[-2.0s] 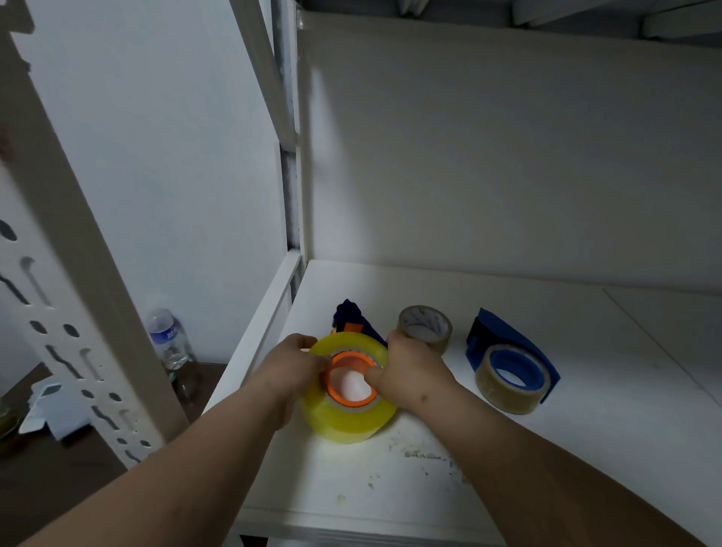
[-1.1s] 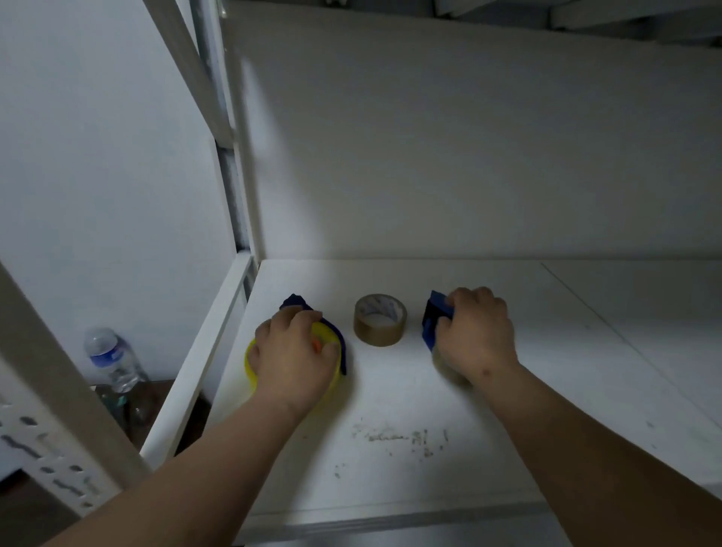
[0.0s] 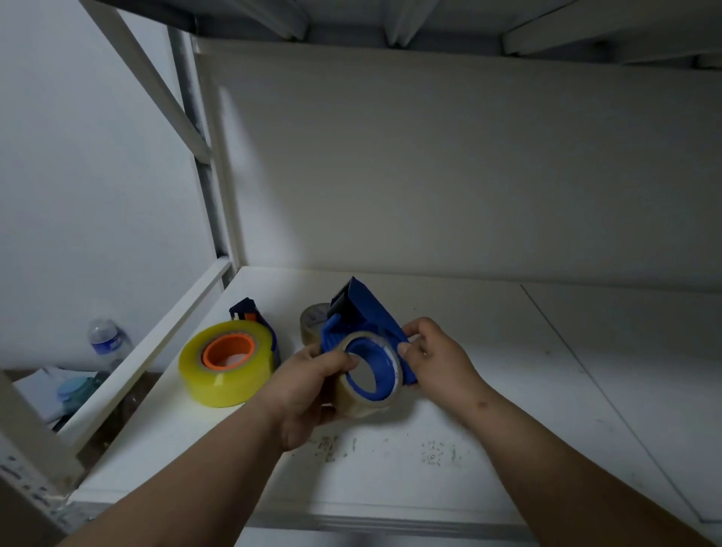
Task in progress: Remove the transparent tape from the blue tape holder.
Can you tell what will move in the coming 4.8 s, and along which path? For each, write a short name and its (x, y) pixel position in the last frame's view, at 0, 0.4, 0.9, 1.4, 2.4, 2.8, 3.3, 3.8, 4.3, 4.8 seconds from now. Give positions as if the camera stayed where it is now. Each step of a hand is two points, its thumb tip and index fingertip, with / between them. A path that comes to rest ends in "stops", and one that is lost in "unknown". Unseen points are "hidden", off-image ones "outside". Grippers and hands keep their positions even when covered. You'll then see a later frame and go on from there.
blue tape holder: (363, 330) (336, 333) (299, 321) (288, 335) (310, 319) (373, 346) (557, 394) outside outside outside
brownish transparent tape roll: (367, 374) (332, 374) (293, 372) (347, 336) hidden hidden (377, 343) stops
left hand: (358, 361)/(359, 350) (324, 346)/(334, 341) (276, 342)/(297, 343) (291, 339)/(286, 329) (284, 327)/(297, 307) (357, 330)/(359, 334) (545, 381)/(562, 385) (719, 393)/outside outside outside
right hand: (400, 339)/(399, 336) (380, 340)/(383, 327) (282, 364)/(288, 377) (342, 348)/(352, 328) (358, 325)/(354, 308) (392, 348)/(395, 335) (583, 398)/(575, 375) outside outside outside

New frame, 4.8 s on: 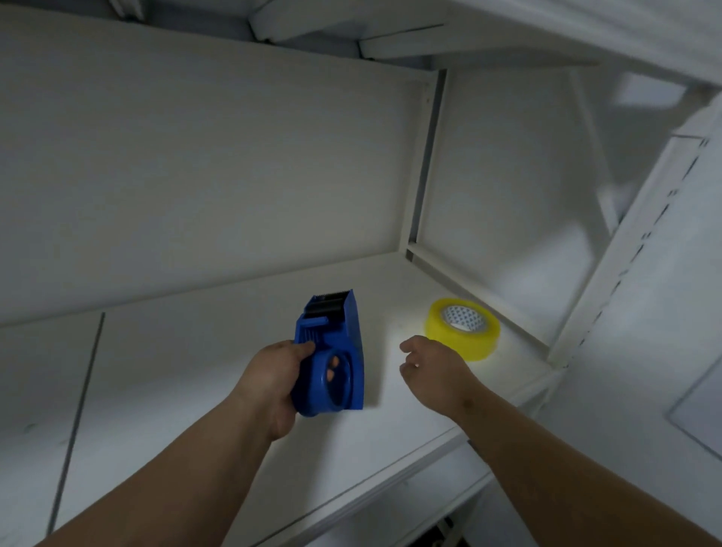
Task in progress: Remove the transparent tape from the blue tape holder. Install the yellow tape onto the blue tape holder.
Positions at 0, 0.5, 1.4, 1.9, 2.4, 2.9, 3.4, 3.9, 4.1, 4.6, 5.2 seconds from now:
blue tape holder: (329, 354) (340, 331) (334, 336) (233, 327) (2, 327) outside outside outside outside outside hidden
yellow tape roll with patterned white core: (463, 328) (462, 323) (433, 318) (303, 300) (173, 335) (129, 393) outside outside outside outside outside
left hand: (308, 348)/(322, 349) (323, 327)/(337, 329) (316, 335)/(327, 335) (229, 316)/(191, 292) (124, 323)/(102, 307) (36, 354)/(38, 365) outside outside outside unknown
right hand: (405, 363)/(400, 345) (452, 343)/(453, 313) (430, 309)/(431, 304) (305, 284)/(300, 284) (146, 351)/(169, 318) (100, 402)/(103, 383) outside outside outside outside unknown

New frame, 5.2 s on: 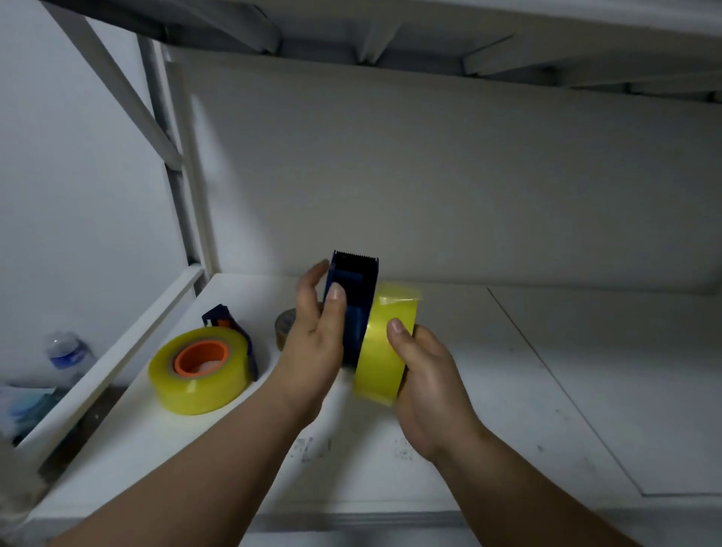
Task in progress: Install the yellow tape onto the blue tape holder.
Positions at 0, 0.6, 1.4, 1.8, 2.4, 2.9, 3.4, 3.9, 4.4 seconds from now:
blue tape holder: (352, 307) (320, 344) (282, 296) (244, 300) (242, 292) (238, 332) (259, 334) (265, 338) (272, 324)
yellow tape roll with patterned white core: (386, 343) (368, 356) (308, 347) (257, 345) (239, 350) (239, 342) (249, 350) (250, 356) (257, 359)
left hand: (338, 285)/(337, 264) (303, 326)/(317, 309) (272, 339)/(279, 311) (227, 336)/(249, 326) (214, 326)/(247, 325) (172, 292)/(244, 313) (164, 284)/(241, 301) (178, 288)/(240, 309) (196, 287)/(249, 314)
right hand: (389, 319)/(373, 314) (368, 342)/(353, 334) (284, 387)/(296, 365) (230, 383)/(251, 363) (204, 395)/(224, 375) (183, 388)/(203, 360) (301, 322)/(274, 330) (318, 313)/(287, 320) (335, 317)/(332, 318)

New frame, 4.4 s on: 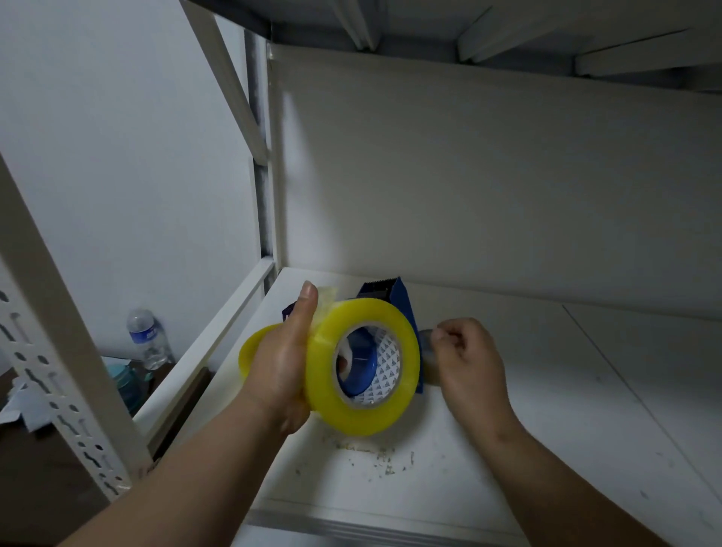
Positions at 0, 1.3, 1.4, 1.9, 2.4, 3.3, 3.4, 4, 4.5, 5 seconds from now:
blue tape holder: (378, 333) (395, 310) (394, 311) (387, 313) (367, 327) (358, 339) (353, 339) (355, 336) (341, 339) (348, 337)
yellow tape roll with patterned white core: (362, 367) (386, 370) (386, 373) (375, 383) (355, 400) (353, 414) (353, 415) (358, 410) stops
left hand: (313, 289)/(349, 318) (399, 362)/(382, 321) (397, 359)/(381, 325) (383, 336)/(360, 332) (367, 370)/(372, 344) (367, 393)/(374, 363) (367, 394)/(371, 366) (378, 387)/(378, 364) (375, 371)/(347, 347) (366, 364)/(366, 357)
right hand: (436, 329)/(430, 329) (406, 345)/(383, 337) (402, 345)/(386, 344) (391, 338)/(377, 351) (382, 345)/(382, 365) (367, 357)/(365, 365) (376, 353)/(372, 367) (356, 351)/(372, 341) (376, 338)/(386, 354) (377, 335)/(378, 345)

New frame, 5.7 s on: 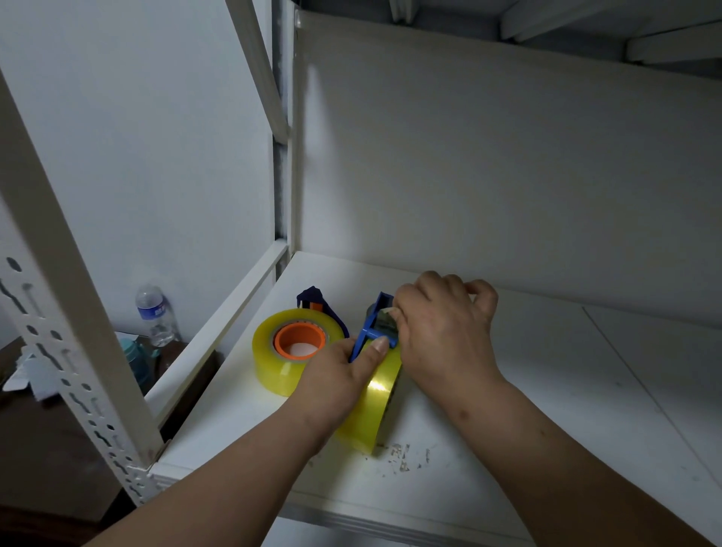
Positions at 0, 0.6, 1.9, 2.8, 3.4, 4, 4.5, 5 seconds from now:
blue tape holder: (376, 328) (377, 329) (391, 354) (396, 348) (392, 345) (386, 361) (373, 365) (371, 372)
yellow tape roll with patterned white core: (370, 397) (365, 398) (366, 422) (370, 412) (364, 404) (359, 425) (354, 429) (352, 434)
left hand: (379, 332)/(368, 364) (402, 355)/(385, 372) (385, 371)/(382, 371) (393, 369)/(386, 365) (392, 354)/(367, 378) (380, 379)/(378, 374) (367, 384)/(366, 363) (359, 382)/(360, 367)
right hand: (409, 317)/(407, 313) (417, 316)/(412, 308) (425, 265)/(428, 278) (446, 263)/(444, 276) (450, 257)/(449, 272) (437, 287)/(439, 307) (392, 342)/(392, 354) (408, 348)/(395, 349)

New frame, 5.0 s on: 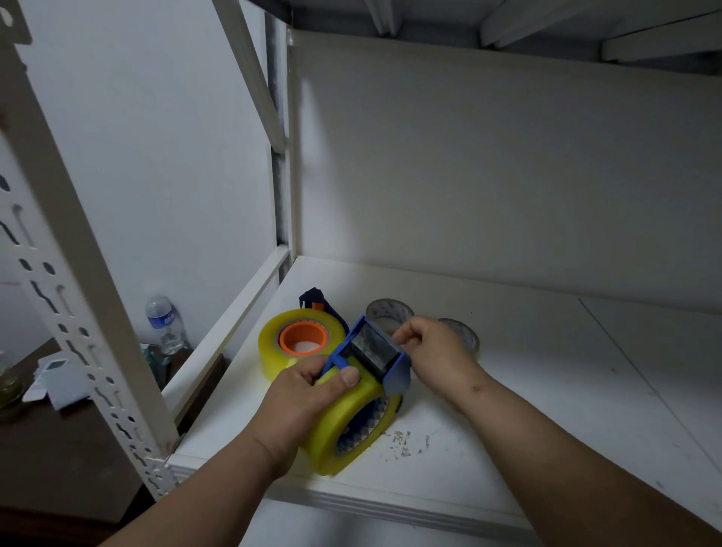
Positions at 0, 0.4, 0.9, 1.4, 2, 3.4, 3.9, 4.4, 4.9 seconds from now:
blue tape holder: (368, 360) (360, 364) (352, 374) (347, 378) (358, 362) (389, 338) (409, 318) (417, 308) (414, 314)
yellow tape roll with patterned white core: (352, 417) (346, 421) (340, 429) (335, 434) (348, 423) (389, 382) (403, 351) (411, 342) (407, 343)
left hand: (357, 368)/(359, 357) (344, 371)/(353, 365) (333, 380)/(346, 379) (322, 392)/(342, 384) (318, 347)/(351, 366) (379, 413)/(381, 372) (392, 366)/(400, 353) (391, 357)/(400, 318) (293, 378)/(319, 350)
right hand: (404, 339)/(391, 340) (378, 314)/(341, 313) (402, 323)/(369, 329) (380, 335)/(346, 330) (352, 405)/(370, 349) (394, 413)/(396, 361) (404, 371)/(417, 336) (413, 364)/(423, 330) (393, 370)/(401, 334)

